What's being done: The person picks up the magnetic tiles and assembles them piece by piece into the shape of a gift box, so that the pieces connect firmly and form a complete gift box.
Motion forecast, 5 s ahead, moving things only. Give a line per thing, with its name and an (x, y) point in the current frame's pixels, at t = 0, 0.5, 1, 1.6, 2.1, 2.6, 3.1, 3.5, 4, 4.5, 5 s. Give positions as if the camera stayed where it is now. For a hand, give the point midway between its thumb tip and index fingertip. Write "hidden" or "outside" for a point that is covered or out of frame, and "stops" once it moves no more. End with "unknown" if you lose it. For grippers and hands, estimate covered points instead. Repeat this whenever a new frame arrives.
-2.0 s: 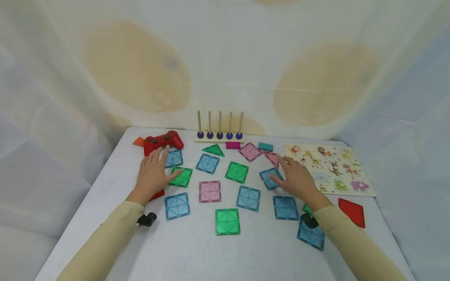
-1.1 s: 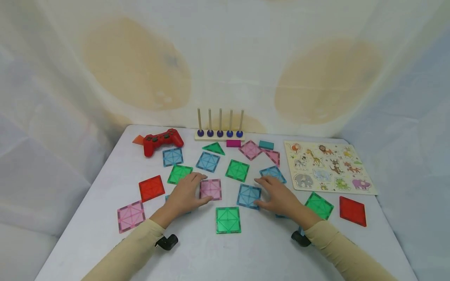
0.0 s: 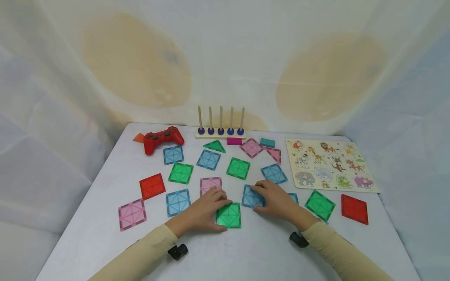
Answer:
green square magnetic tile: (229, 215) (227, 210) (230, 208) (229, 208) (229, 208) (231, 206) (235, 198) stops
blue square magnetic tile: (254, 197) (256, 205) (254, 209) (253, 208) (253, 208) (254, 206) (257, 198) stops
left hand: (231, 215) (229, 210) (230, 208) (230, 208) (213, 189) (207, 188) (207, 195) (211, 196) (214, 196) (212, 196) (198, 196)
right hand: (252, 198) (254, 207) (251, 210) (245, 210) (237, 210) (239, 208) (242, 201) stops

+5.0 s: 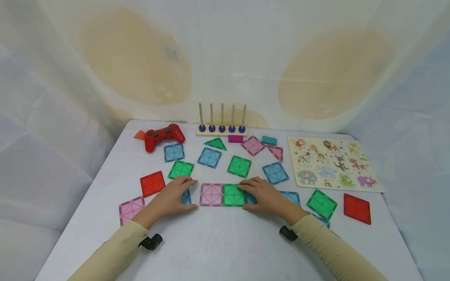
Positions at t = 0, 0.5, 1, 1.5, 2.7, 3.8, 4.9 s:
blue square magnetic tile: (179, 200) (180, 198) (185, 196) (189, 196) (191, 196) (195, 195) (197, 194)
blue square magnetic tile: (289, 203) (289, 203) (289, 203) (289, 203) (289, 203) (288, 203) (276, 204)
left hand: (199, 194) (190, 199) (195, 197) (197, 196) (204, 195) (214, 195) (218, 194)
right hand: (241, 197) (240, 197) (241, 197) (240, 197) (242, 195) (276, 199) (268, 204)

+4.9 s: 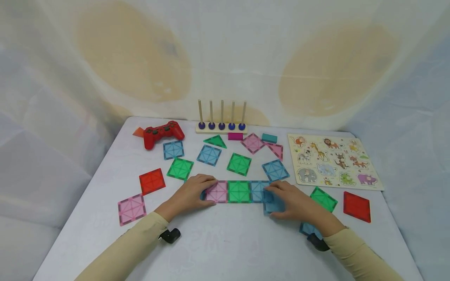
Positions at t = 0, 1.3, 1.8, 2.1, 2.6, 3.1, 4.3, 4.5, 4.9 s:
blue square magnetic tile: (276, 202) (265, 213) (267, 213) (263, 216) (263, 216) (264, 215) (266, 216) (267, 216) (272, 214)
blue square magnetic tile: (276, 171) (276, 171) (276, 171) (276, 171) (276, 171) (276, 171) (283, 173) (280, 171) (266, 185)
left hand: (218, 193) (218, 192) (218, 192) (217, 192) (217, 192) (218, 192) (220, 192) (222, 192) (227, 190)
right hand: (268, 202) (257, 213) (261, 212) (258, 218) (257, 213) (262, 199) (277, 174) (275, 174) (259, 186)

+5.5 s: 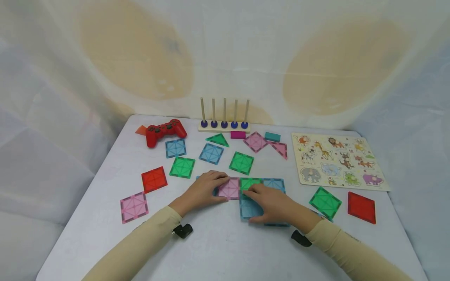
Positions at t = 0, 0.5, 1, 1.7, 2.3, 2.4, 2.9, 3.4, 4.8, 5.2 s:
green square magnetic tile: (251, 189) (251, 189) (251, 189) (251, 189) (251, 189) (251, 189) hidden hidden (257, 177) (258, 177)
blue square magnetic tile: (274, 190) (274, 190) (274, 190) (274, 190) (274, 190) (274, 190) hidden hidden (279, 179) (280, 178)
pink square magnetic tile: (229, 188) (229, 188) (229, 188) (229, 188) (229, 188) (229, 188) hidden hidden (236, 177) (236, 177)
blue square magnetic tile: (206, 187) (206, 187) (206, 187) (206, 187) (206, 187) (206, 187) hidden hidden (214, 176) (214, 177)
blue square magnetic tile: (276, 215) (276, 215) (276, 215) (276, 215) (276, 215) (276, 215) hidden hidden (281, 201) (283, 201)
blue square magnetic tile: (252, 208) (252, 213) (252, 213) (252, 211) (252, 211) (252, 211) hidden hidden (258, 200) (259, 200)
green square magnetic tile: (241, 162) (241, 162) (241, 162) (241, 162) (242, 163) (241, 163) (236, 162) (231, 185) (234, 199) (235, 200)
left hand: (230, 189) (230, 189) (230, 189) (233, 174) (240, 163) (239, 163) (235, 163) (230, 185) (233, 195) (214, 162)

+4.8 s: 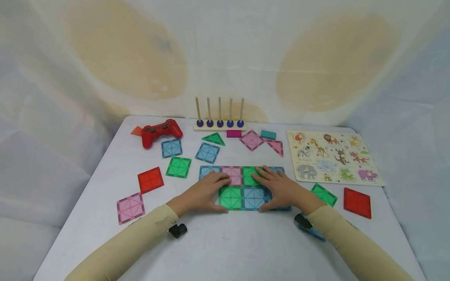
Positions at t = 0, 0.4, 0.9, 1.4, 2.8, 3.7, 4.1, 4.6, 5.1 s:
green square magnetic tile: (253, 176) (254, 176) (254, 176) (254, 176) hidden (253, 166) stops
blue square magnetic tile: (275, 176) (276, 176) (276, 176) (276, 176) hidden (273, 167) stops
pink square magnetic tile: (232, 176) (233, 176) (233, 176) (233, 176) hidden (232, 166) stops
blue square magnetic tile: (210, 176) (211, 176) (211, 176) (211, 176) hidden (211, 165) stops
blue square magnetic tile: (278, 199) (279, 199) (279, 199) (279, 199) hidden (276, 188) stops
blue square magnetic tile: (255, 198) (256, 198) (256, 198) (256, 198) hidden (254, 187) stops
green square magnetic tile: (231, 197) (232, 198) (232, 198) (232, 198) hidden (231, 186) stops
blue square magnetic tile: (208, 152) (208, 152) (208, 154) (205, 153) (209, 193) (209, 187) stops
left hand: (230, 193) (210, 162) (207, 153) (203, 154) (208, 193) (224, 179) (224, 179) unknown

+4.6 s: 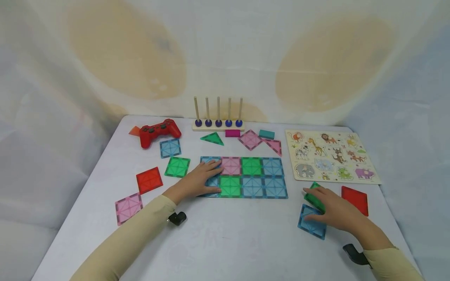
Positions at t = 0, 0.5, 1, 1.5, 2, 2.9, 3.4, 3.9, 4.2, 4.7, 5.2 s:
blue square magnetic tile: (312, 222) (312, 220) (303, 214) (278, 211) (261, 212) (255, 210) stops
green square magnetic tile: (319, 197) (319, 197) (319, 197) (319, 197) (319, 197) (319, 197) (319, 197) (319, 197) (319, 197) (315, 197) (288, 194)
right hand: (304, 206) (306, 221) (297, 214) (271, 211) (254, 213) (250, 211) (273, 199) (308, 193) (312, 196) (309, 195) (282, 192)

